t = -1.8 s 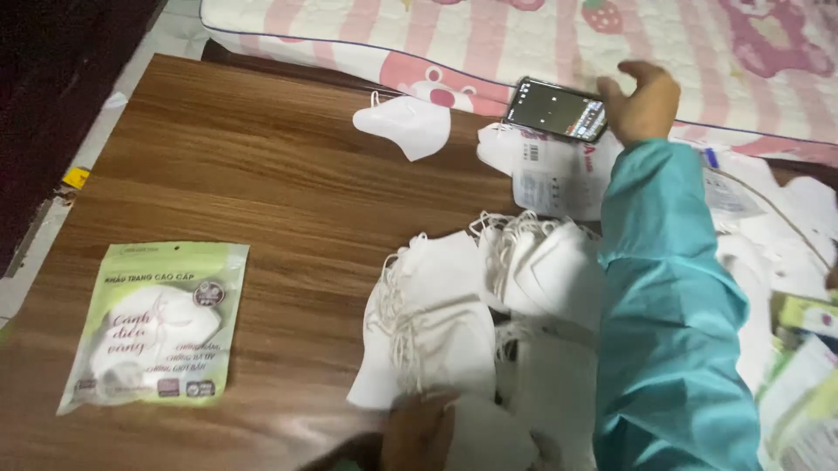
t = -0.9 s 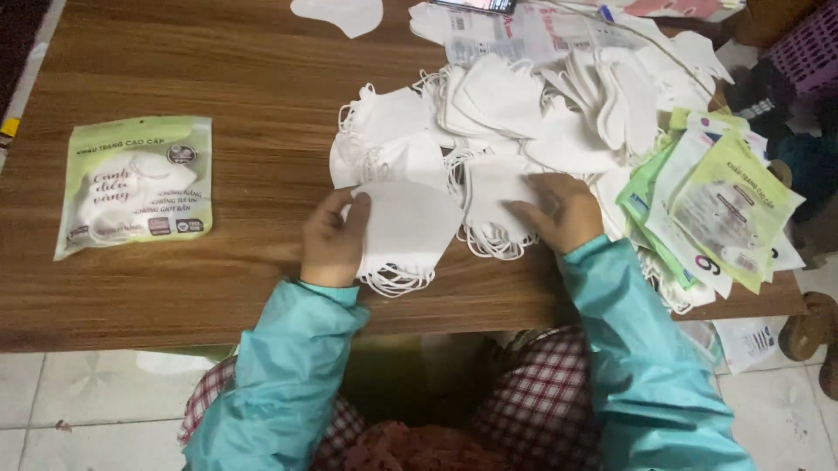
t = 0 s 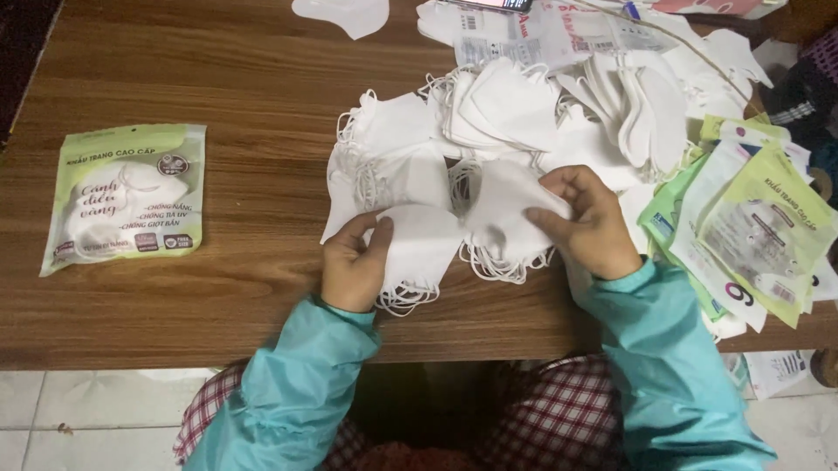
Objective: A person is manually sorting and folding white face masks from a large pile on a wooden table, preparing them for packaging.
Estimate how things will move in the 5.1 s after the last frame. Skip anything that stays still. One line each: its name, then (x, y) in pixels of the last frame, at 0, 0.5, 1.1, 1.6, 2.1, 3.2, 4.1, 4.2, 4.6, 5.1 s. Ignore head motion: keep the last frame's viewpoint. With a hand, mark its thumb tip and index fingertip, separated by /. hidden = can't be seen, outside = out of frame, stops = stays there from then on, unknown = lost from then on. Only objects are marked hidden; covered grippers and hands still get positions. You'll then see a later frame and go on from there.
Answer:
stack of white face masks: (416, 249) (427, 264) (444, 263) (446, 263) (445, 263) (442, 265) (449, 274) stops
white face mask: (516, 212) (465, 253) hidden hidden hidden hidden hidden hidden hidden hidden
white face mask: hidden hidden (506, 205) (506, 205) (506, 205) (525, 227) hidden hidden hidden hidden
left hand: (385, 223)/(393, 219) (408, 231)/(416, 234) (407, 233)/(413, 232) (409, 234)/(414, 232) (409, 235)/(415, 233) (416, 241)/(425, 227) (421, 242)/(424, 241) (420, 240)/(424, 239) (422, 239)/(424, 231) (416, 240)/(423, 237)
right hand: (526, 218)/(540, 184) (476, 250)/(480, 211) (511, 215)/(522, 180) (519, 220)/(527, 182) (522, 203)/(522, 190) (545, 208)/(556, 186) (517, 223)/(530, 187) (518, 222)/(528, 187) (523, 216)/(527, 202) (522, 218)/(529, 191)

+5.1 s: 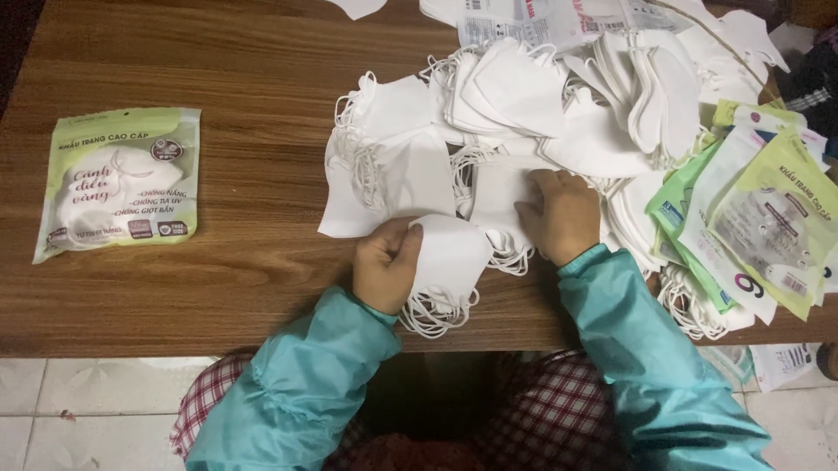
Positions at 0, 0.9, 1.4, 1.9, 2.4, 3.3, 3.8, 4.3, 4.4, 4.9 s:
white face mask: (505, 195) (464, 254) (455, 259) hidden hidden hidden hidden hidden hidden hidden
white face mask: hidden hidden hidden (505, 193) (505, 193) (507, 196) (512, 232) (466, 264) (463, 263) hidden
right hand: (525, 208)/(533, 180) (482, 238)/(484, 220) (471, 244)/(473, 229) (518, 213)/(531, 178) (529, 206)/(531, 186) (532, 201)/(532, 180) (535, 204)/(540, 192) (477, 235)/(481, 230) (474, 238)/(477, 233) (524, 211)/(536, 177)

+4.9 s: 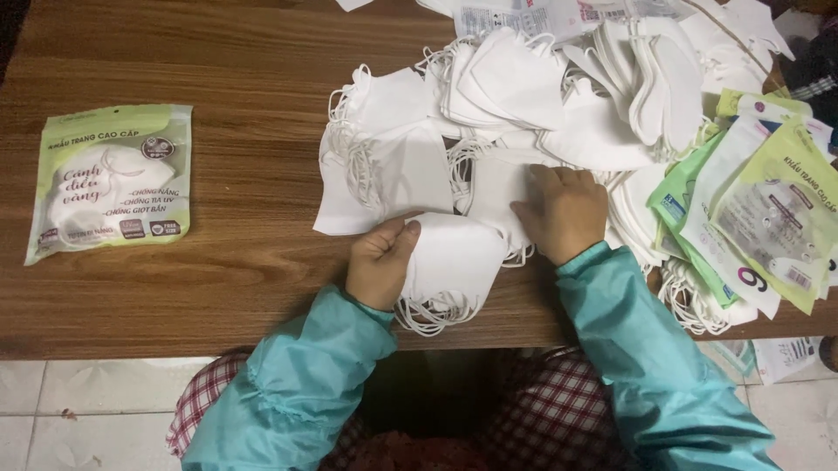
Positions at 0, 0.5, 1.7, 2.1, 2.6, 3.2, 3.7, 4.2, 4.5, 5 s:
white face mask: (503, 187) (504, 189) (464, 260) hidden hidden hidden hidden hidden hidden hidden
white face mask: hidden hidden hidden (502, 186) (502, 186) (507, 190) (521, 194) (515, 237) (467, 253) hidden
right hand: (522, 208)/(534, 172) (534, 185)/(529, 184) (475, 226)/(472, 223) (510, 195)/(517, 184) (524, 203)/(540, 163) (527, 200)/(536, 185) (565, 165)/(555, 159) (539, 199)/(538, 191) (489, 221)/(480, 222) (498, 201)/(492, 198)

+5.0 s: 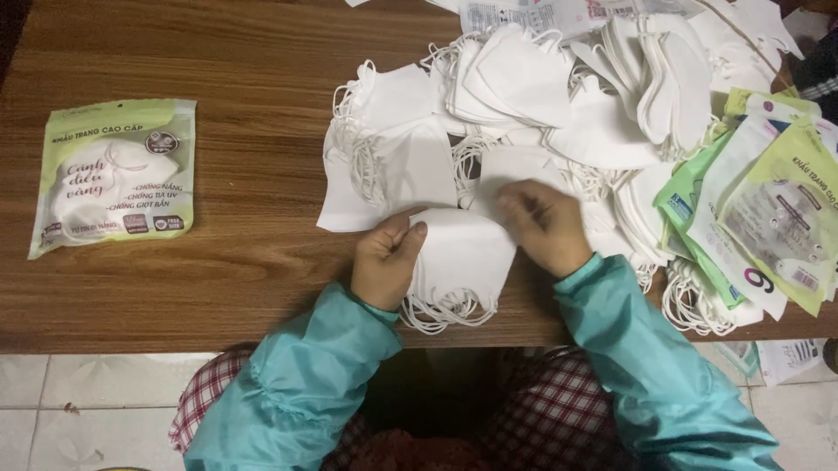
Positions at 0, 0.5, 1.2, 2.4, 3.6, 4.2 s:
stack of white face masks: (456, 258) (455, 257) (449, 262) (447, 257) (445, 256) (438, 256)
white face mask: (513, 173) (513, 173) (475, 249) hidden hidden hidden
white face mask: hidden hidden hidden (516, 190) (518, 169) (482, 276)
right hand: (504, 198)/(498, 195) (529, 200)/(543, 175) (493, 227)/(493, 225) (538, 194)/(556, 154) (553, 187)/(555, 192) (482, 245)/(476, 249)

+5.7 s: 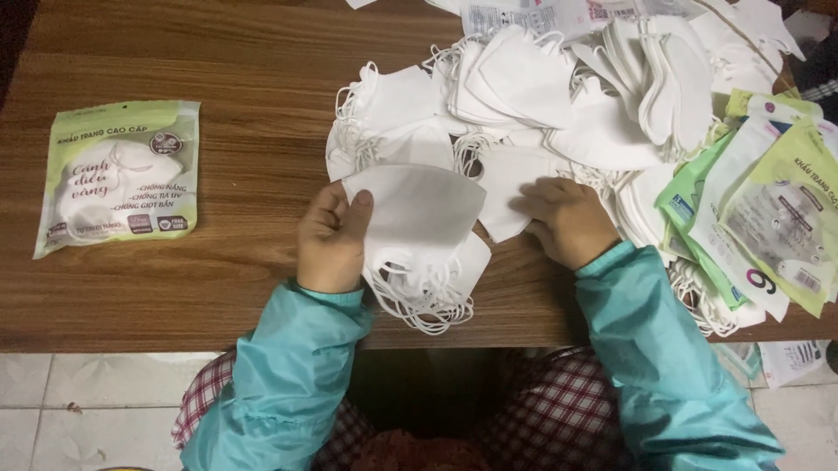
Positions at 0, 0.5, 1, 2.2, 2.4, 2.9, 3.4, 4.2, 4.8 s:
stack of white face masks: (412, 222) (423, 233) (427, 244) (417, 221) (409, 212) (375, 208) (380, 305) (420, 323) (442, 253)
white face mask: (513, 186) (519, 167) (500, 258) hidden hidden hidden hidden hidden hidden
left hand: (361, 193)/(365, 187) (384, 203)/(385, 193) (413, 223)/(408, 209) (366, 204)/(367, 181) (363, 202)/(355, 177) (340, 209)/(319, 172) (319, 307)/(298, 282) (373, 326)/(352, 300) (416, 240)/(423, 227)
right hand: (529, 225)/(517, 205) (563, 181)/(556, 177) (525, 222)/(513, 215) (524, 226)/(509, 212) (523, 220)/(514, 210) (541, 226)/(532, 219) (529, 233)/(525, 222) (522, 219)/(520, 212) (518, 226)/(514, 217)

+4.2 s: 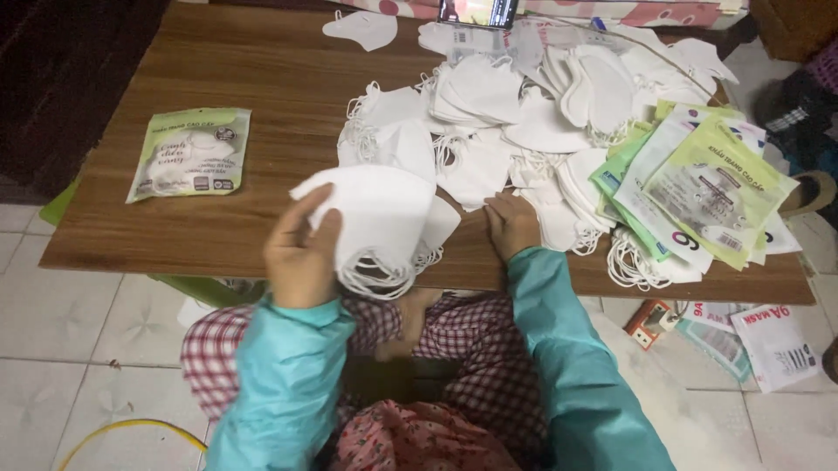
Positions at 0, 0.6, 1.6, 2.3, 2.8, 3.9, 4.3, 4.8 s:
stack of white face masks: (373, 218) (418, 223) (422, 220) (429, 225) (417, 212) (403, 223) (487, 190) (483, 188)
white face mask: (474, 167) (474, 167) (484, 214) (445, 233) (469, 237) (348, 211) (387, 228) (411, 227)
left hand: (340, 217)/(326, 191) (397, 211)/(401, 199) (411, 197)/(416, 193) (413, 195)/(419, 199) (411, 188)/(417, 190) (310, 202)/(317, 204) (349, 211)/(352, 215) (377, 207)/(386, 207)
right hand: (489, 208)/(488, 202) (483, 210)/(480, 203) (506, 183)/(500, 180) (461, 229)/(469, 215) (505, 235)/(506, 230) (400, 228)/(439, 184) (487, 197)/(527, 164) (513, 189)/(522, 176)

